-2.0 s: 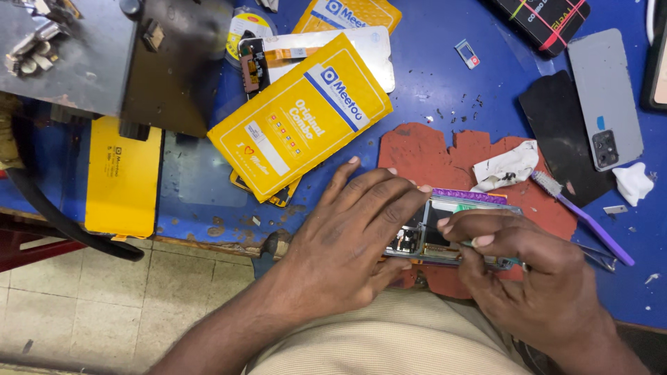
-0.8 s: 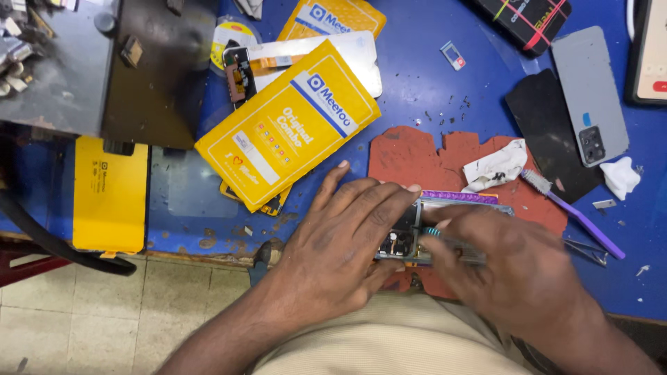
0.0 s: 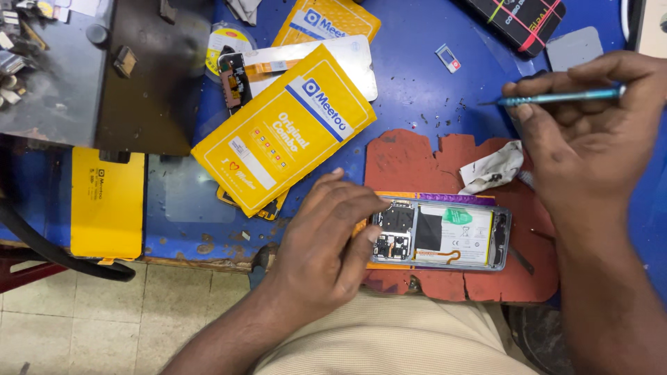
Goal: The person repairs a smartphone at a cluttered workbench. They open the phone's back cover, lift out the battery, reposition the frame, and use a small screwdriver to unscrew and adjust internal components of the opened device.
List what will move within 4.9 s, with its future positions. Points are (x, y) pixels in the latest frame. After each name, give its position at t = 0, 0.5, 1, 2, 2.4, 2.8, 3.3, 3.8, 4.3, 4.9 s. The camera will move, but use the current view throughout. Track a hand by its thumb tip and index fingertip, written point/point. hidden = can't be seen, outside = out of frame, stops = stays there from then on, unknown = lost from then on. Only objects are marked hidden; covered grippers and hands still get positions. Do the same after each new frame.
teal precision screwdriver: (558, 97) (561, 128) (463, 227) (446, 285) (442, 283) (437, 282) (429, 280) (421, 279) (423, 271) (584, 155)
left hand: (376, 230)/(381, 203) (356, 214)/(362, 209) (371, 245)/(364, 225) (385, 284)/(406, 206) (388, 283)/(405, 204) (386, 280)/(402, 202) (383, 279)/(400, 204) (387, 277)/(404, 200) (389, 275)/(405, 200) (403, 282)/(419, 201)
right hand: (531, 109)/(584, 87) (527, 140)/(580, 115) (444, 232)/(500, 208) (437, 294)/(464, 283) (433, 297)/(457, 289) (430, 303)/(443, 287) (414, 296)/(432, 281) (416, 305)/(437, 293) (423, 298)/(440, 282) (540, 171)/(599, 143)

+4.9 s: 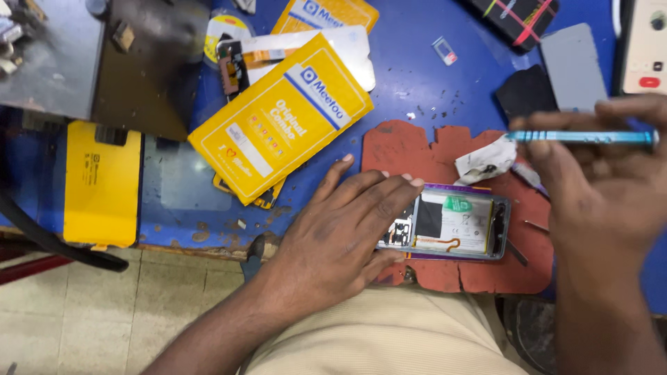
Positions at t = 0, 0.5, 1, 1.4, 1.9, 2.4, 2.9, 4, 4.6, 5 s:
teal precision screwdriver: (575, 136) (551, 93) (483, 200) (457, 216) (455, 214) (433, 199) (445, 164) (444, 165) (419, 191) (385, 193)
left hand: (398, 264)/(414, 182) (336, 214)/(354, 208) (368, 235)/(359, 208) (368, 233)/(360, 222) (387, 264)/(376, 187) (366, 263)/(361, 166) (366, 257)/(360, 164) (365, 256)/(362, 165) (364, 255)/(357, 162) (358, 269)/(341, 159)
right hand: (532, 154)/(589, 124) (525, 101)/(583, 73) (462, 206)/(517, 175) (439, 230)/(487, 200) (426, 223)/(464, 195) (412, 207)/(443, 176) (422, 180)/(463, 133) (423, 180)/(463, 136) (402, 200)/(423, 173) (387, 209)/(400, 184)

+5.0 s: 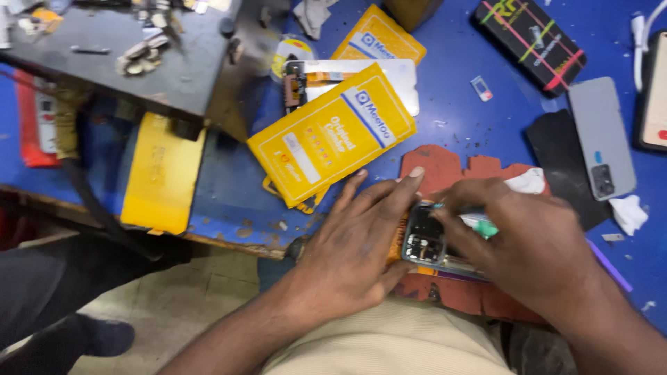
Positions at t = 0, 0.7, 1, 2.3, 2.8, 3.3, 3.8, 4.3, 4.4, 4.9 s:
teal precision screwdriver: (438, 206) hidden hidden (589, 127) (586, 134) (542, 213) (514, 222) (513, 223) (515, 222) (507, 231)
left hand: (406, 273)/(411, 171) (408, 290)/(411, 179) (423, 281)/(426, 172) (398, 208)/(417, 204) (420, 207)/(427, 198) (435, 227)/(433, 200) (427, 226)/(428, 215) (427, 228)/(428, 215) (429, 228)/(429, 217) (438, 242)/(442, 215)
right hand: (439, 221)/(453, 200) (440, 228)/(451, 204) (442, 228)/(451, 200) (561, 134)/(611, 114) (563, 139)/(616, 117) (515, 221)/(577, 193) (494, 234)/(546, 205) (493, 235)/(545, 207) (494, 234)/(546, 208) (485, 238)/(538, 212)

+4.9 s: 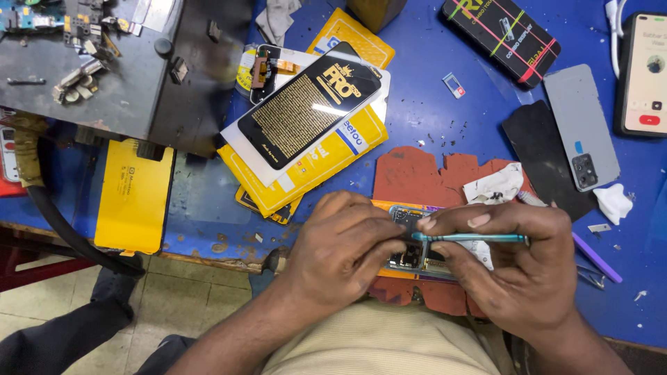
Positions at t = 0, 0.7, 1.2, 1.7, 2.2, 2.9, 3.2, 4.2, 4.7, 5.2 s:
teal precision screwdriver: (466, 237) (456, 217) (432, 215) hidden hidden (554, 105) (567, 123) (453, 247) (418, 281) hidden
left hand: (400, 251)/(401, 224) (390, 273)/(394, 189) (386, 270)/(385, 182) (385, 270)/(386, 181) (387, 269)/(390, 184) (379, 218)/(387, 192) (360, 216)/(373, 214) (382, 243)/(381, 234) (380, 275)/(398, 197) (374, 270)/(392, 194)
right hand: (447, 245)/(493, 217) (440, 225)/(458, 209) (424, 221)/(430, 195) (415, 216)/(429, 192) (414, 220)/(429, 202) (534, 114)/(577, 90) (541, 130)/(597, 99) (435, 250)/(477, 229) (415, 294)/(433, 284) (403, 290)/(422, 277)

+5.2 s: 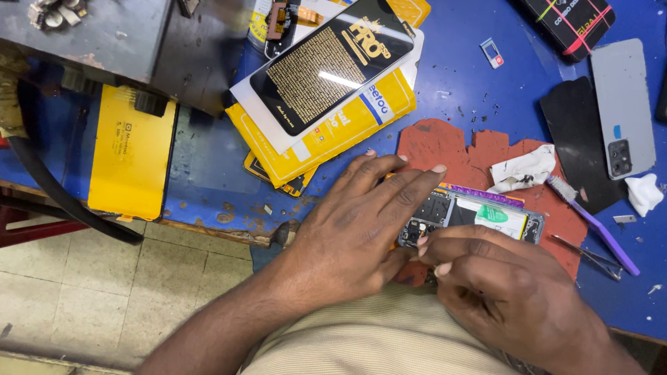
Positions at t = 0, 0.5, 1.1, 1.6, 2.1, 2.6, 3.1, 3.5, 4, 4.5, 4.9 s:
teal precision screwdriver: hidden hidden (432, 249) (429, 250) (605, 83) (625, 86) (640, 119) (506, 218) (490, 239) (483, 263) (460, 272)
left hand: (400, 252)/(433, 169) (397, 252)/(431, 167) (405, 254)/(439, 163) (412, 253)/(449, 162) (429, 245)/(449, 169) (397, 196)/(399, 203) (419, 209)/(402, 205) (408, 231)/(402, 211) (406, 226)/(402, 216) (412, 278)/(443, 195) (407, 263)/(444, 175)
right hand: (433, 275)/(460, 264) (431, 279)/(443, 273) (430, 282)/(443, 272) (438, 285)/(444, 259) (577, 92)/(644, 69) (592, 91)/(664, 62) (596, 132)/outside (493, 230)/(553, 206) (467, 241)/(522, 227) (470, 272)/(510, 257) (450, 286)/(476, 278)

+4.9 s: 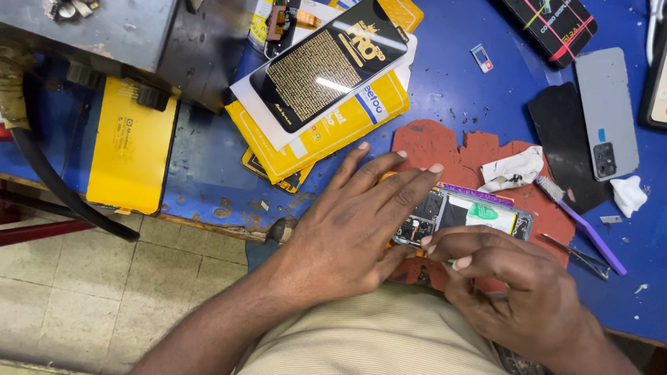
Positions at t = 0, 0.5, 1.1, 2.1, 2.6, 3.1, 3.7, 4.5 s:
teal precision screwdriver: (450, 261) (445, 256) (439, 248) (583, 118) (572, 106) (515, 202) (479, 220) (440, 241)
left hand: (400, 254)/(434, 166) (393, 250)/(427, 164) (393, 251)/(423, 162) (410, 255)/(435, 160) (419, 242)/(430, 153) (405, 219)/(402, 182) (398, 221)/(392, 210) (388, 248)/(417, 159)
right hand: (441, 276)/(465, 266) (433, 282)/(443, 264) (420, 269)/(434, 250) (549, 134)/(610, 108) (546, 113)/(602, 96) (492, 201)/(554, 185) (453, 226)/(512, 204) (432, 252)/(452, 249)

